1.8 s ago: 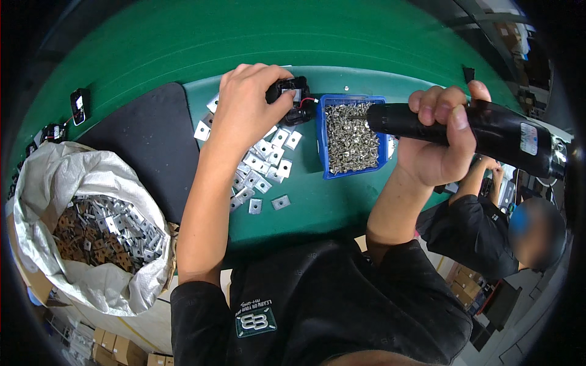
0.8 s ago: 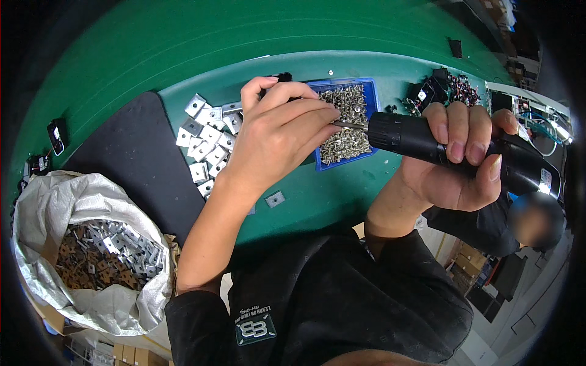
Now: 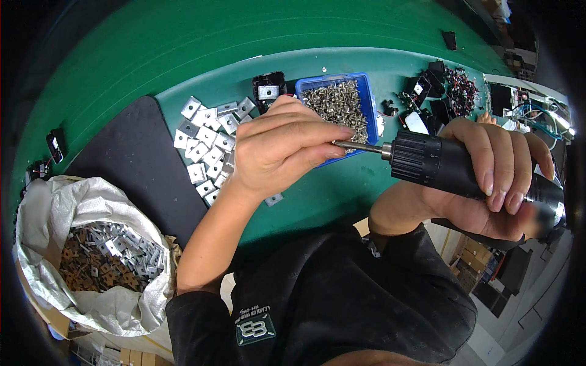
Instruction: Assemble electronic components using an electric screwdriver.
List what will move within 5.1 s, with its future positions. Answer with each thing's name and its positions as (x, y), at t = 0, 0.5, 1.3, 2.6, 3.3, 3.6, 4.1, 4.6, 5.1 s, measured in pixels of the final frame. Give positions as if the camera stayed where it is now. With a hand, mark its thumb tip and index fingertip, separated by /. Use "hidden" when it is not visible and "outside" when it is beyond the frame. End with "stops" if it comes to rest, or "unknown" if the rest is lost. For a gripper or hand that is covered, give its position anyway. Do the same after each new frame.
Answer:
black electric screwdriver: (467, 169) (450, 161) (412, 126) (359, 85) (345, 89) (327, 93) (323, 97) (296, 122) (323, 108)
black plastic housing with wires: (269, 90) (269, 90) (269, 90) (273, 101) (275, 102) stops
left hand: (343, 157)/(345, 133) (325, 146)/(322, 125) (302, 148)/(297, 86) (277, 128)/(275, 70) (272, 127)/(276, 72) (273, 125)/(275, 72) (274, 129)/(277, 72) (273, 128)/(274, 71) (276, 129)/(278, 67)
right hand: (521, 233)/(547, 174) (503, 225)/(541, 165) (484, 179)/(513, 108) (356, 96)/(400, 39) (349, 111)/(386, 54) (339, 137)/(374, 40) (339, 131)/(366, 54) (304, 175)/(308, 99) (319, 165)/(338, 83)

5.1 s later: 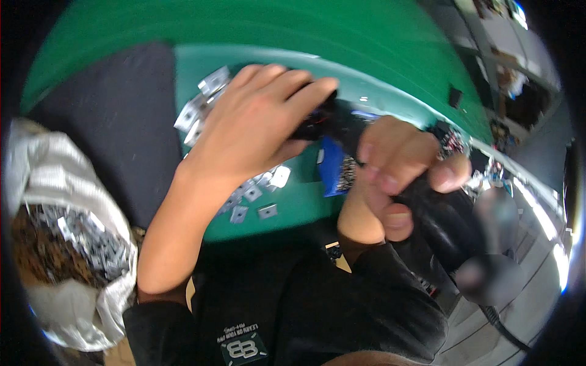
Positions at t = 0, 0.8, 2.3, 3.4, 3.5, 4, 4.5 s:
black electric screwdriver: (414, 188) (406, 179) (412, 156) (526, 160) (524, 143) (514, 191) (514, 188)
black plastic housing with wires: (313, 117) (321, 120) (315, 119) (328, 18) (348, 14) stops
left hand: (294, 139)/(335, 81) (279, 139)/(315, 79) (300, 130)/(332, 77) (260, 37)/outside (261, 40)/outside (221, 111)/(225, 71) (270, 125)/(278, 79)
right hand: (381, 229)/(445, 183) (353, 174)/(400, 137) (378, 151)/(409, 110) (519, 210)/(541, 141) (522, 190)/(537, 123) (533, 195)/(545, 136) (536, 194)/(540, 125)

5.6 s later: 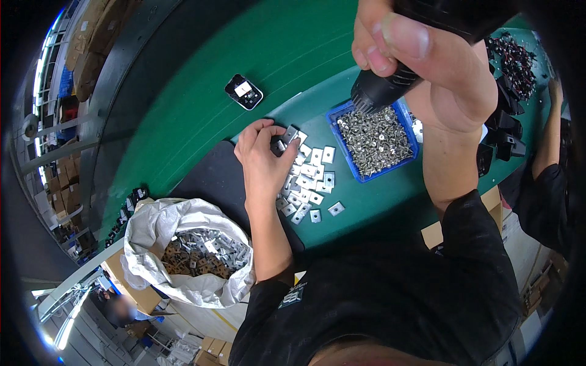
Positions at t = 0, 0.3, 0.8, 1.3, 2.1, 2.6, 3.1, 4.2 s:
black electric screwdriver: (419, 38) (429, 42) (421, 42) (414, 38) (410, 41) (410, 39) (391, 34) (400, 38)
stack of square metal plates: (290, 136) (294, 135) (289, 135) (258, 141) (253, 134) (258, 140) (256, 142) (248, 130)
left hand: (294, 144)/(281, 134) (298, 143)/(284, 135) (292, 142)/(280, 136) (262, 151)/(247, 145) (259, 145)/(246, 138) (262, 151)/(250, 144) (261, 151)/(249, 144) (257, 137)/(244, 132)
right hand: (421, 34)/(382, 35) (368, 9)/outside (409, 28)/(370, 1) (413, 39)/(384, 44) (414, 38)/(384, 39) (413, 34)/(386, 40) (398, 31)/(372, 37) (402, 37)/(377, 42)

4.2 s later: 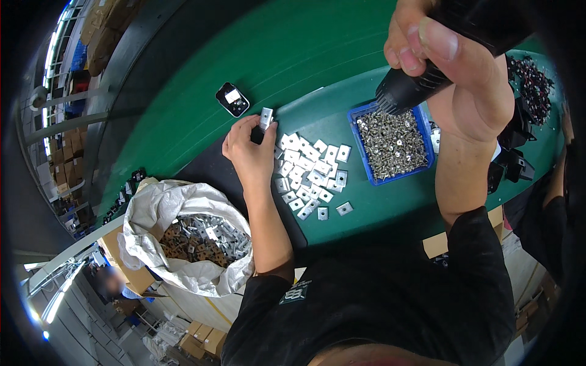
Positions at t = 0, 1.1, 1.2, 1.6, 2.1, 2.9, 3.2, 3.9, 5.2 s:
stack of square metal plates: (266, 118) (273, 115) (271, 115) (267, 119) (264, 125) (262, 128) (262, 129) (267, 127) (290, 138)
left hand: (274, 126)/(261, 120) (285, 113)/(271, 98) (282, 113)/(274, 103) (267, 123)/(259, 116) (271, 126)/(260, 124) (268, 130)/(256, 129) (261, 135)/(251, 133) (272, 133)/(262, 134) (295, 144)/(284, 144)
right hand: (451, 50)/(423, 49) (442, 48)/(411, 34) (441, 50)/(410, 31) (442, 49)/(411, 26) (448, 53)/(417, 31) (447, 53)/(415, 18) (445, 50)/(414, 24) (439, 47)/(417, 43) (445, 48)/(417, 38)

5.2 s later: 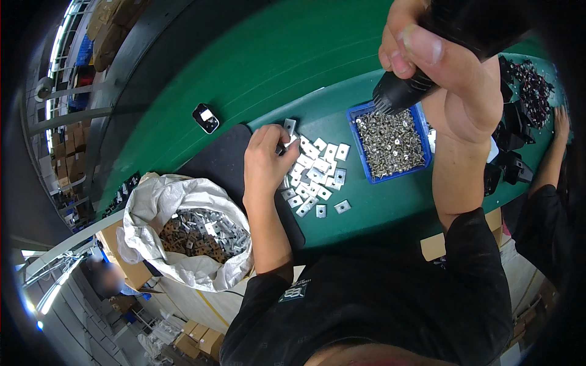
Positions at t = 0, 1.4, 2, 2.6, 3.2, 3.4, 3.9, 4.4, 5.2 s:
black electric screwdriver: (438, 49) (442, 55) (444, 58) (439, 57) (445, 63) (442, 65) (452, 74) (448, 73) (433, 70)
stack of square metal plates: (289, 137) (281, 127) (285, 124) (265, 144) (275, 135) (265, 140) (274, 145) (278, 137) (264, 154)
left hand: (294, 144)/(284, 142) (285, 126)/(270, 132) (289, 129)/(273, 128) (267, 146)/(252, 149) (276, 138)/(259, 140) (262, 147)/(248, 146) (273, 151)/(258, 148) (276, 141)/(259, 143) (270, 154)/(253, 159)
right hand: (426, 42)/(403, 36) (428, 50)/(408, 44) (430, 51)/(416, 52) (377, 18)/outside (404, 32)/outside (400, 32)/outside (420, 43)/outside (404, 36)/outside (391, 56)/outside

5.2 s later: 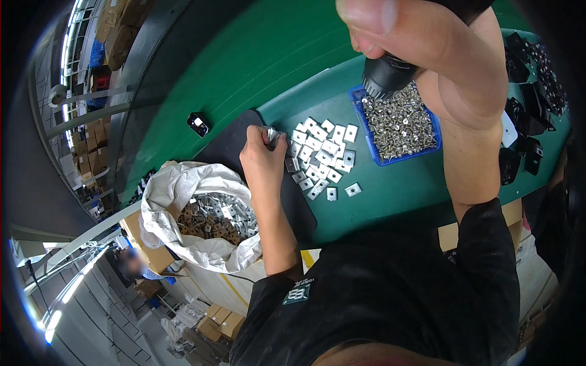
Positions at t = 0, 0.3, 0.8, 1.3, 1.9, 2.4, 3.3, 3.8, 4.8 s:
black electric screwdriver: (412, 29) (406, 27) (417, 25) (448, 4) (481, 5) (456, 0) (461, 7) (488, 68) (483, 90)
black plastic housing with wires: hidden hidden hidden (362, 8) (362, 8) (362, 8) (362, 8) (362, 8) (335, 87)
stack of square metal plates: (271, 136) (274, 135) (274, 120) (269, 115) (268, 111) (265, 115) (261, 115) stops
square metal plate: hidden hidden hidden hidden hidden hidden (301, 91) (346, 5) hidden
left hand: (283, 136)/(265, 142) (282, 135)/(267, 140) (280, 121)/(265, 123) (278, 116)/(262, 120) (282, 110)/(272, 118) (279, 116)/(269, 124) (305, 97)/(296, 88) (344, 11)/(335, 10) (342, 85)/(326, 69)
right hand: (351, 19)/outside (341, 12)/outside (329, 4)/outside outside unknown

